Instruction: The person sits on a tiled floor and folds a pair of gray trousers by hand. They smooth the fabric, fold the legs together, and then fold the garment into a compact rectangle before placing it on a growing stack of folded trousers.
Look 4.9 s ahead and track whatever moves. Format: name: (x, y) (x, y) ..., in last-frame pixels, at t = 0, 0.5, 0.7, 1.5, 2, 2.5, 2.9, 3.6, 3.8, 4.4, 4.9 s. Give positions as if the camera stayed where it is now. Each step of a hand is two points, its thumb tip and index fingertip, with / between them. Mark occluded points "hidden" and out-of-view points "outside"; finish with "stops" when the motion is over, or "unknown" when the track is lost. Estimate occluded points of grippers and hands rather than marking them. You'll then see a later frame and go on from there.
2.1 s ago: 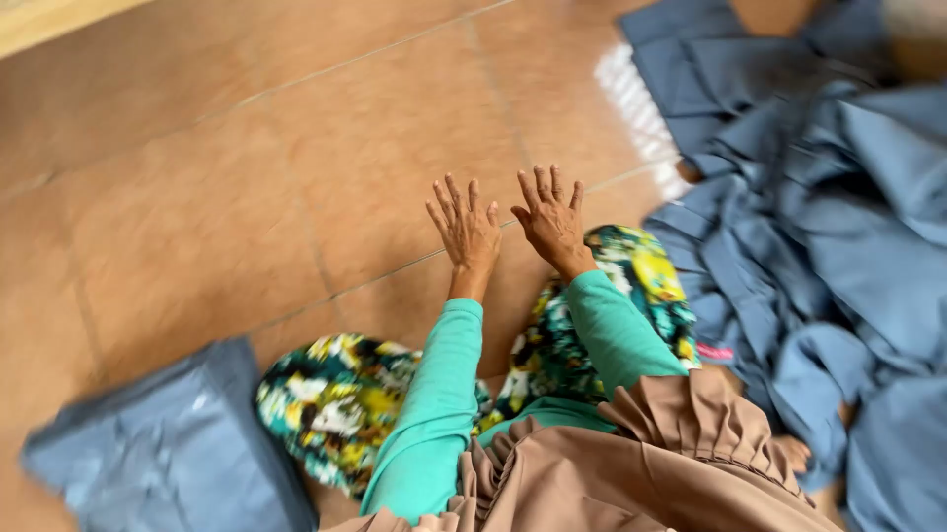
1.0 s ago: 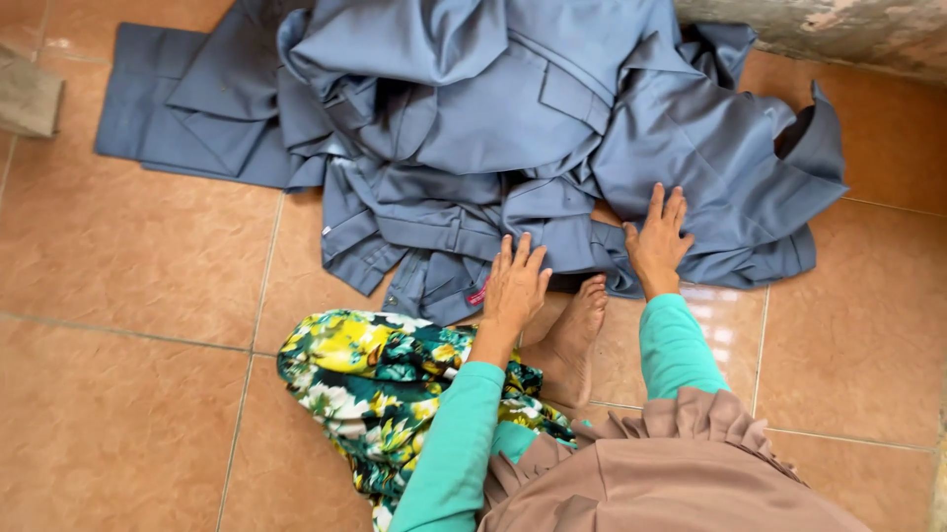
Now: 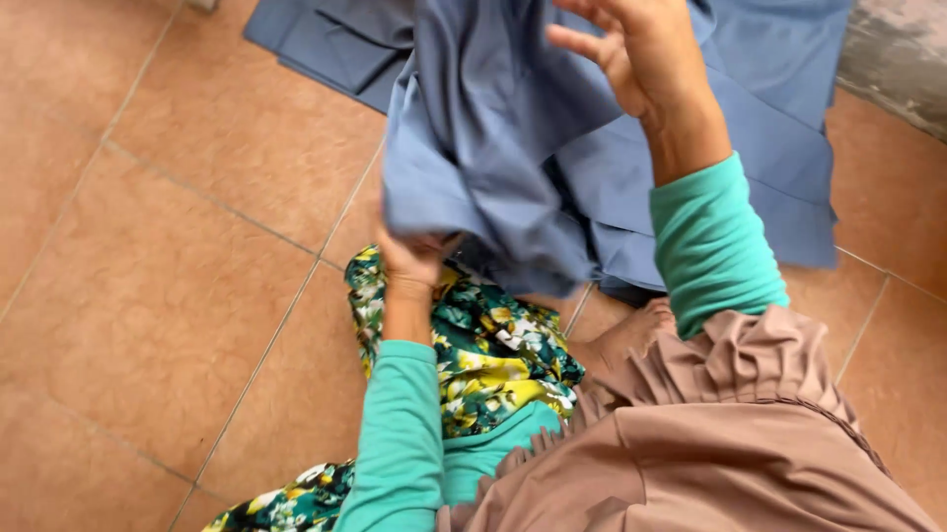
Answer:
gray trousers: (511, 148) (613, 125) (600, 124) (454, 96) (490, 137) (448, 156) (458, 161) (281, 258) (282, 263) (283, 270) (268, 279)
left hand: (389, 201)/(412, 188) (389, 203)/(377, 203) (367, 211)/(362, 204) (436, 200)/(415, 190) (285, 278)/(276, 267) (258, 282)/(256, 284) (259, 270)/(266, 282) (196, 436)/(219, 446) (235, 391)/(270, 394) (245, 384)/(295, 371) (216, 402)/(255, 398)
right hand: (581, 3)/outside (496, 257)/(446, 233) (461, 226)/(448, 214) outside (295, 163)/(302, 136) (346, 276)/(326, 244) (351, 267)/(313, 257) (299, 348)/(271, 330) (319, 334)/(308, 334) (324, 346)/(327, 343) (327, 313)/(328, 314)

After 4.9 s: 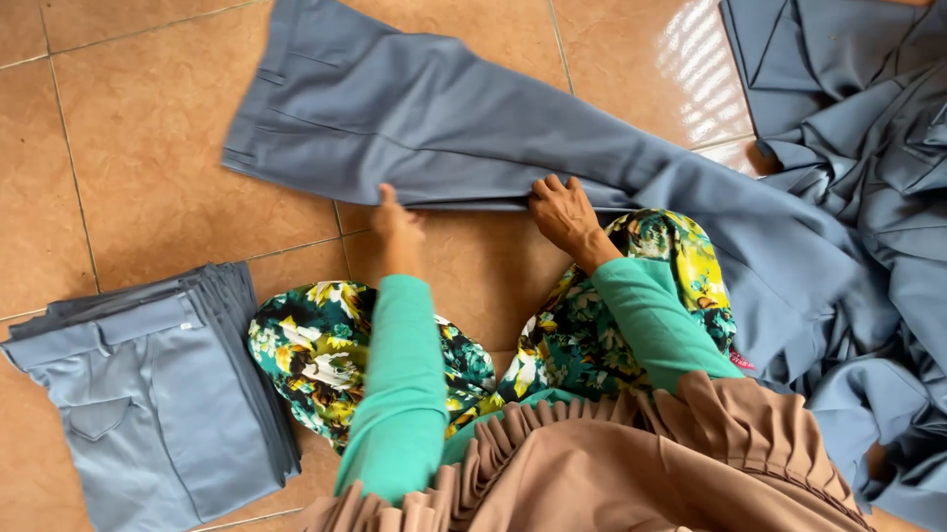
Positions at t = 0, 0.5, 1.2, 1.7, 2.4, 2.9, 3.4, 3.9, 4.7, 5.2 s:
gray trousers: (540, 140) (422, 163) (397, 135) (381, 121) (413, 143) (416, 150) (417, 152) (418, 147) (449, 147) (431, 152)
left hand: (383, 183)/(397, 207) (334, 215)/(349, 241) (357, 126)/(392, 130) (294, 147)/(318, 138) (413, 217)/(397, 199) (431, 223)/(434, 208) (439, 217)/(437, 215) (457, 236)/(462, 201) (417, 175)/(439, 167) (430, 209)/(427, 188)
right hand: (538, 206)/(537, 207) (485, 211)/(483, 213) (577, 164)/(582, 166) (662, 94)/(646, 91) (628, 158)/(663, 139) (649, 147)/(665, 108) (641, 160)/(665, 126) (649, 135)/(656, 128) (494, 136)/(500, 87) (602, 171)/(622, 148)

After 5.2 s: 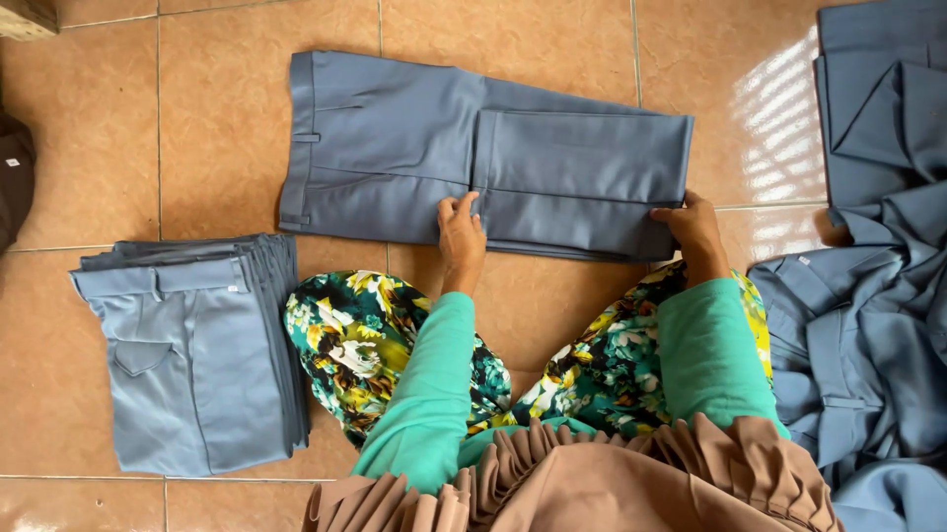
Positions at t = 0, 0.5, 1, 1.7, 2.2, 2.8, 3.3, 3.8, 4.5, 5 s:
gray trousers: (485, 163) (539, 180) (503, 201) (530, 203) (515, 204) (441, 238) (519, 171) (511, 192) (438, 199) (113, 319)
left hand: (474, 217)/(475, 197) (549, 285)/(543, 253) (578, 323)/(573, 316) (477, 252)/(446, 245) (470, 260)/(435, 253) (401, 248)/(412, 233) (531, 245)/(530, 283) (517, 254)/(490, 266) (371, 267)/(374, 248) (184, 427)/(155, 416)
right hand: (652, 208)/(676, 189) (632, 169)/(648, 128) (515, 270)/(521, 227) (528, 312)/(542, 242) (537, 303)/(538, 238) (533, 297)/(507, 257) (541, 259)/(545, 248) (550, 232)/(556, 233) (520, 64)/(532, 58) (163, 215)/(192, 183)

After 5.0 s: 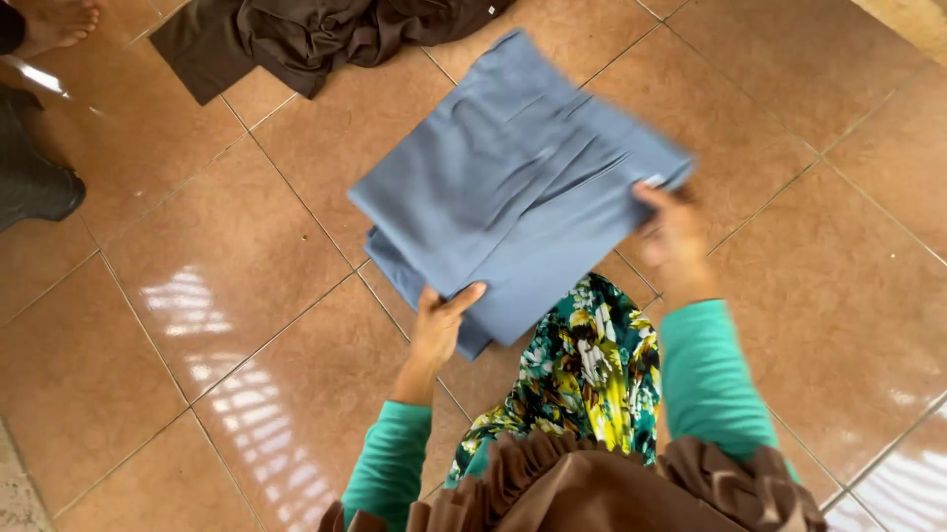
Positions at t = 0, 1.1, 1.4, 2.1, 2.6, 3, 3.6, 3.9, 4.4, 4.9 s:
gray trousers: (518, 185) (475, 225) stops
left hand: (487, 288)/(463, 255) (526, 253)/(511, 220) (537, 249)/(523, 220) (680, 276)/(680, 245) (797, 379)/(801, 348) outside outside outside outside outside
right hand: (634, 175)/(653, 168) (553, 246)/(563, 206) (550, 251)/(560, 214) (679, 297)/(711, 268) (793, 393)/(838, 383) outside outside outside outside unknown

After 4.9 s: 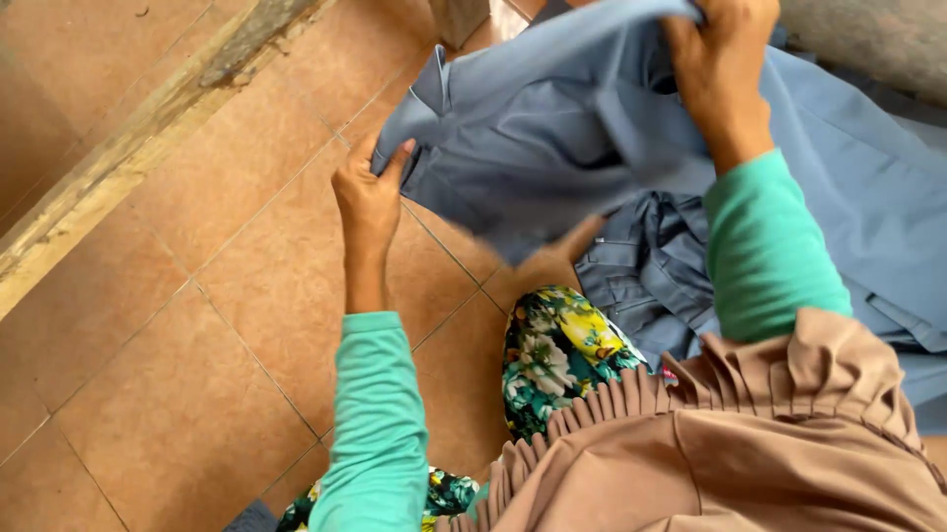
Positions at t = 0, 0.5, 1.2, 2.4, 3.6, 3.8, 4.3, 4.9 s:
gray trousers: (621, 126) (675, 203) (665, 207) (545, 129) (368, 327) (362, 329) (307, 344) (342, 357)
left hand: (412, 139)/(403, 135) (429, 313)/(445, 295) (465, 211)/(465, 195) (235, 259)/(227, 245) (324, 408)/(350, 406) (292, 423)/(319, 420) (131, 473)/(178, 438) (217, 497)/(253, 496)

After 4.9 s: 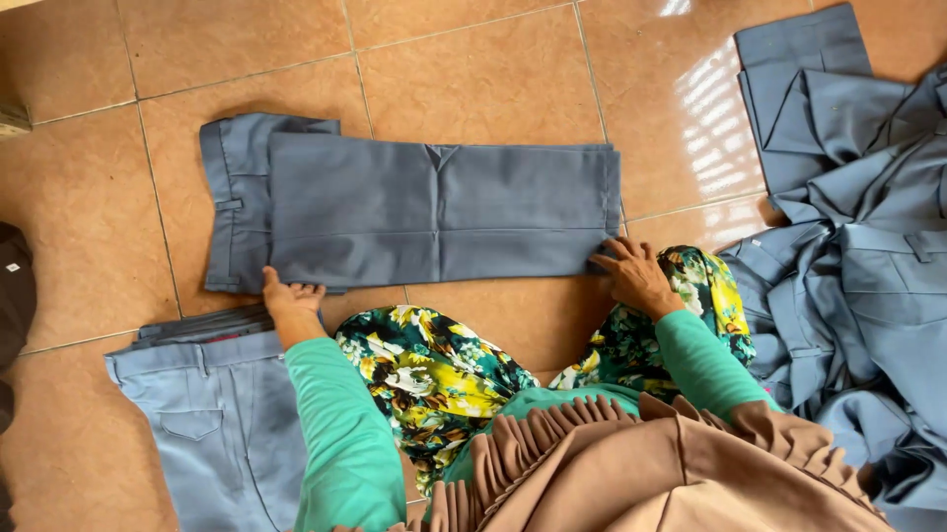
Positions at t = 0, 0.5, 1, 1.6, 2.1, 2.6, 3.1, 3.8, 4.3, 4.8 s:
gray trousers: (414, 210) (414, 209) (420, 204) (414, 209) (490, 211) (419, 195) (422, 200) (518, 202) (488, 206) (525, 208)
left hand: (263, 261)/(282, 282) (447, 262)/(426, 238) (451, 272)/(433, 244) (447, 277)/(434, 244) (550, 295)/(557, 259) (445, 228)/(461, 230) (438, 257)/(417, 244) (558, 302)/(552, 265) (553, 314)/(553, 310) (474, 258)/(454, 255)
right hand: (615, 272)/(592, 253) (594, 224)/(615, 204) (606, 193)/(616, 191) (592, 220)/(608, 212) (726, 191)/(736, 151) (518, 189)/(536, 147) (593, 238)/(612, 218) (619, 190)/(626, 161) (535, 286)/(528, 255) (594, 274)/(575, 235)

